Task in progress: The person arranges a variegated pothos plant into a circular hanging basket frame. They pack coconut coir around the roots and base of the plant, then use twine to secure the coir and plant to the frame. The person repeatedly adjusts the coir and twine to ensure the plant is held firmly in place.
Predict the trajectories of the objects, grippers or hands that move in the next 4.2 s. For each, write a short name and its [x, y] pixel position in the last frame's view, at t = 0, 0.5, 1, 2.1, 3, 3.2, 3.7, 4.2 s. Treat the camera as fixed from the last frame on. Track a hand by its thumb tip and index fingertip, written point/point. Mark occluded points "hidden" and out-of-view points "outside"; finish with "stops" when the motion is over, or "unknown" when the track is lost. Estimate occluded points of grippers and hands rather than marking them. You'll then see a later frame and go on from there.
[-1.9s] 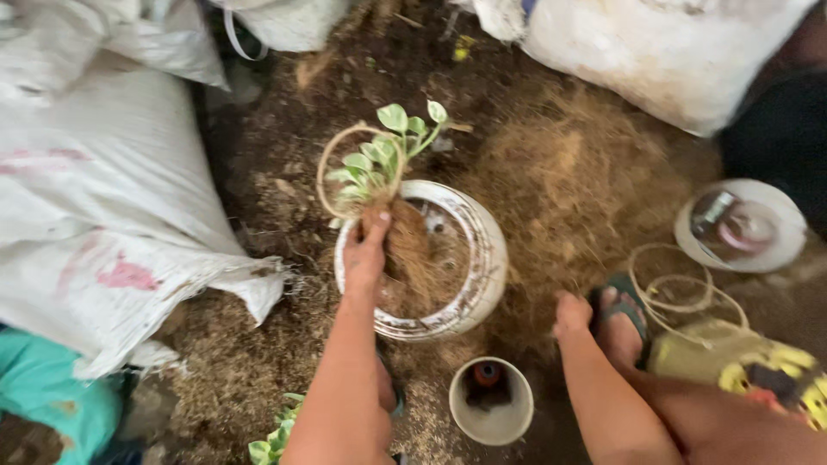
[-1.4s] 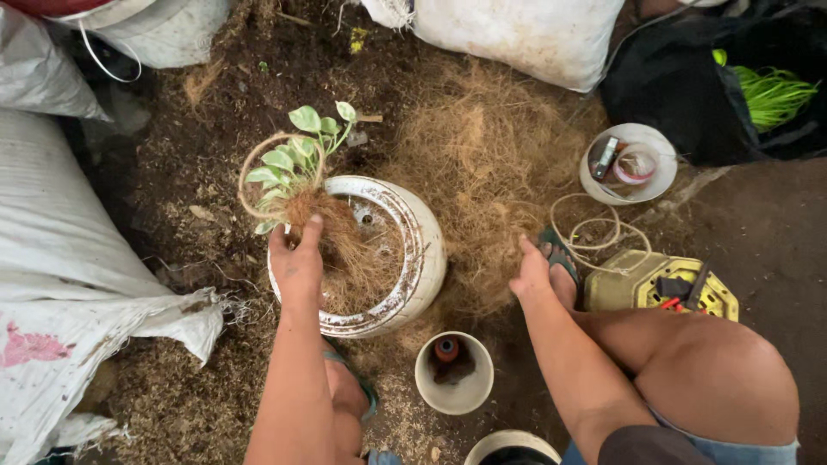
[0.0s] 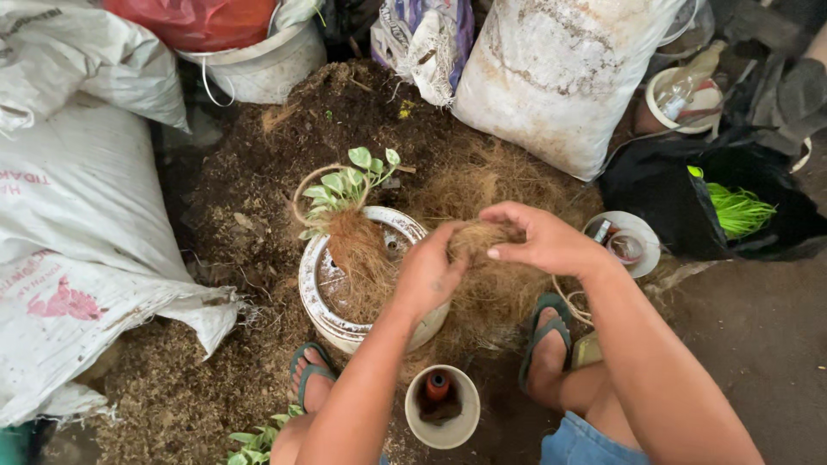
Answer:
bunch of brown coconut coir: [481, 243] [484, 233] [466, 225] [442, 253] [411, 253] [426, 245] [410, 272] [406, 256]
left hand: [469, 255]/[462, 221] [447, 227]/[446, 227] [421, 220]/[419, 216] [421, 231]/[404, 246] [438, 246]/[403, 247] [440, 247]/[417, 241] [343, 222]/[356, 218] [414, 233]/[428, 233]
right hand: [492, 253]/[482, 220] [525, 200]/[521, 192] [523, 195]/[521, 179] [569, 171]/[563, 159] [438, 294]/[429, 259] [447, 297]/[431, 267] [433, 288]/[432, 283] [435, 308]/[429, 296]

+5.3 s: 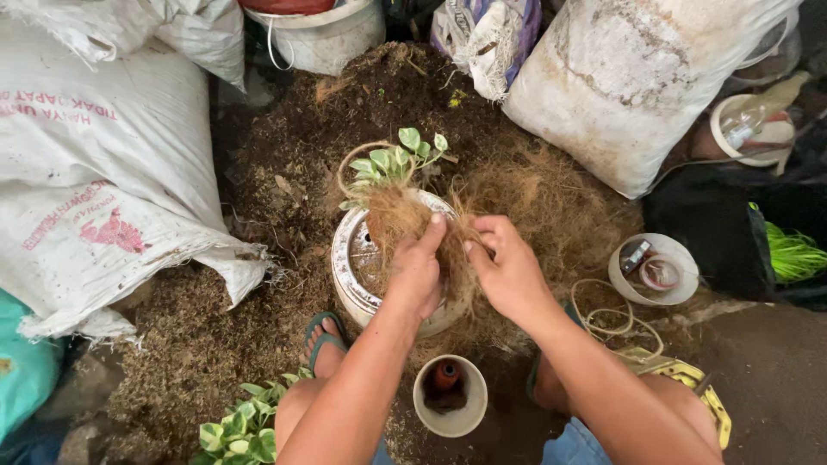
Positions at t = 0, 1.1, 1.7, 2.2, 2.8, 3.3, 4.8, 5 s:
bunch of brown coconut coir: [439, 245] [474, 266] [464, 229] [464, 248] [493, 224] [499, 224] [437, 255] [455, 237]
left hand: [436, 212]/[451, 224] [461, 272]/[464, 240] [471, 237]/[476, 248] [478, 252]/[478, 296] [501, 282]/[467, 240] [493, 280]/[452, 216] [449, 241]/[448, 272] [472, 250]/[474, 273]
right hand: [470, 244]/[473, 223] [487, 285]/[480, 265] [551, 197]/[530, 185] [487, 235]/[464, 233] [492, 214]/[477, 210] [507, 205]/[488, 216] [732, 163]/[690, 187] [524, 218]/[500, 227]

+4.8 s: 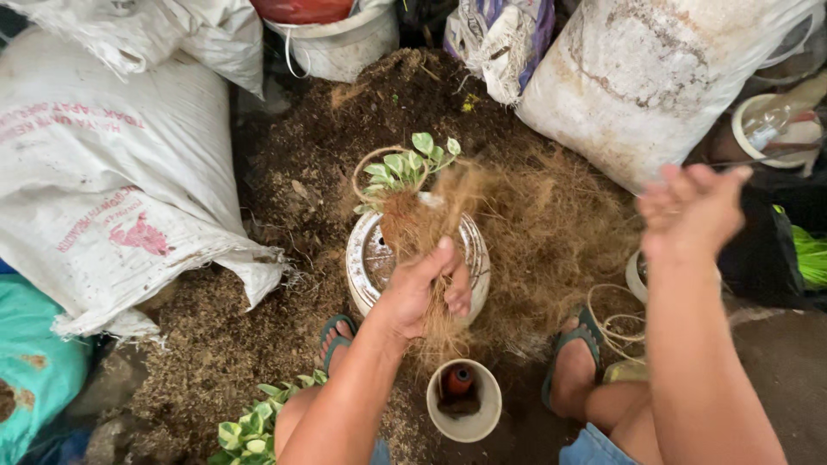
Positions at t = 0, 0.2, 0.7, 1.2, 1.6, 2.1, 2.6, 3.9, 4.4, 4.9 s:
variegated pothos in coir with twine hoop: [402, 194] [402, 194] [402, 194] [405, 197] [411, 187] [455, 178] [439, 195] [432, 201] stops
bunch of brown coconut coir: [442, 258] [460, 240] [505, 221] [666, 209] [599, 193] [546, 183] [489, 210] [475, 225] [468, 221] [471, 227]
left hand: [454, 244]/[453, 275] [477, 253]/[479, 275] [505, 284]/[491, 281] [410, 201]/[394, 219] [426, 216]/[399, 202] [464, 245]/[436, 195] [455, 255]/[419, 212] [451, 261]/[418, 205] [461, 264]/[421, 211] [461, 261]/[419, 212]
right hand: [740, 164]/[698, 189] [529, 221]/[506, 230] [513, 218]/[499, 218] [676, 190]/[654, 189] [613, 181]/[602, 172] [546, 187]/[549, 180] [490, 210]/[491, 196] [472, 238]/[471, 212] [472, 239]/[471, 216] [490, 218]/[492, 209]

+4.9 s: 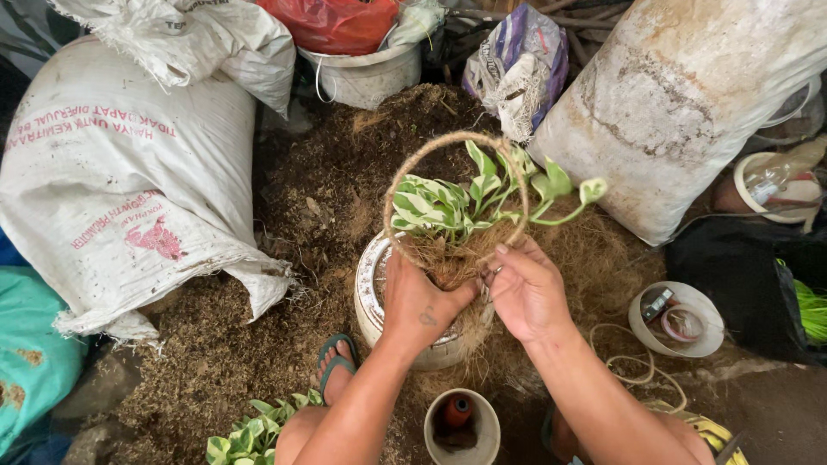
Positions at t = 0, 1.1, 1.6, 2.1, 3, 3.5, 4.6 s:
variegated pothos in coir with twine hoop: [460, 226] [464, 228] [453, 218] [456, 222] [475, 241] [446, 216] [437, 216]
bunch of brown coconut coir: [486, 256] [496, 254] [487, 227] hidden hidden hidden hidden
left hand: [475, 285]/[438, 237] [471, 288]/[418, 226] [464, 277]/[411, 229] [448, 284]/[391, 224] [438, 269]/[421, 226] [458, 273]/[401, 232] [448, 275]/[417, 231]
right hand: [504, 249]/[506, 241] [533, 252]/[513, 247] [532, 238]/[525, 221] [481, 278]/[475, 262] [496, 279]/[494, 271] [472, 284]/[470, 258] [463, 293]/[472, 259]

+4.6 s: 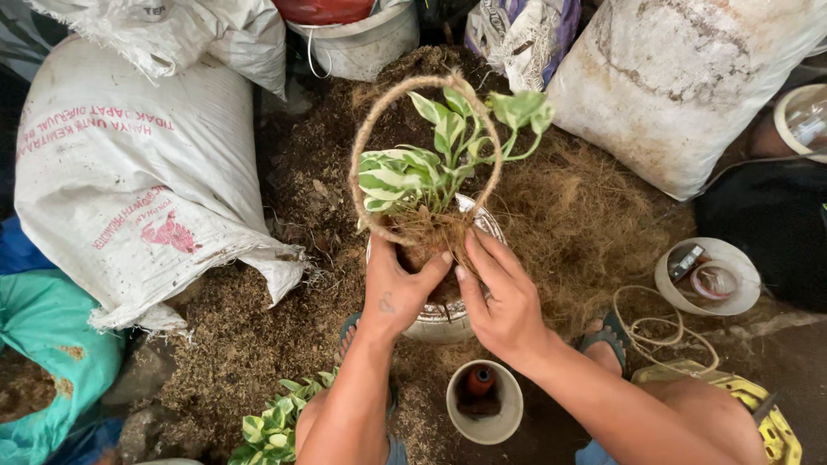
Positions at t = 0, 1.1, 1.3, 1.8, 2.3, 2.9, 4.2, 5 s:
variegated pothos in coir with twine hoop: [433, 191] [417, 198] [404, 195] [425, 200] [435, 204] [430, 203] [427, 205] [450, 206]
left hand: [448, 253]/[413, 208] [427, 260]/[406, 215] [428, 256]/[404, 216] [444, 265]/[409, 218] [448, 271]/[418, 225] [454, 255]/[410, 224] [453, 258]/[414, 226] [462, 267]/[407, 222]
right hand: [464, 270]/[472, 234] [494, 263]/[490, 248] [467, 278]/[474, 278] [461, 279]/[457, 278] [484, 246]/[474, 226] [470, 270]/[475, 265] [460, 280]/[459, 270] [470, 271]/[473, 266]

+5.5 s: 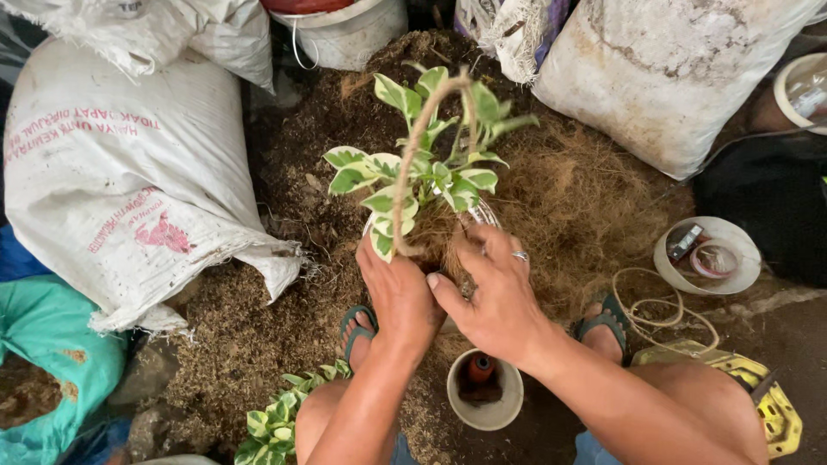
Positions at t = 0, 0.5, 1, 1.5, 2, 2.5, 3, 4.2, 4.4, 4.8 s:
variegated pothos in coir with twine hoop: [426, 194] [422, 189] [415, 189] [413, 196] [410, 191] [392, 185] [354, 193] [451, 202] [415, 180] [431, 183]
left hand: [429, 267]/[394, 221] [450, 269]/[407, 213] [432, 256]/[403, 206] [436, 258]/[422, 214] [432, 243]/[412, 203] [388, 251]/[385, 202] [344, 253]/[346, 210] [456, 276]/[437, 216] [426, 256]/[423, 207] [445, 250]/[440, 206]
right hand: [442, 281]/[458, 245] [419, 301]/[472, 221] [398, 336]/[459, 226] [438, 360]/[458, 228] [469, 331]/[452, 221] [475, 262]/[444, 257] [590, 210]/[577, 210] [520, 188]/[513, 185] [450, 284]/[444, 281] [556, 228]/[548, 227]

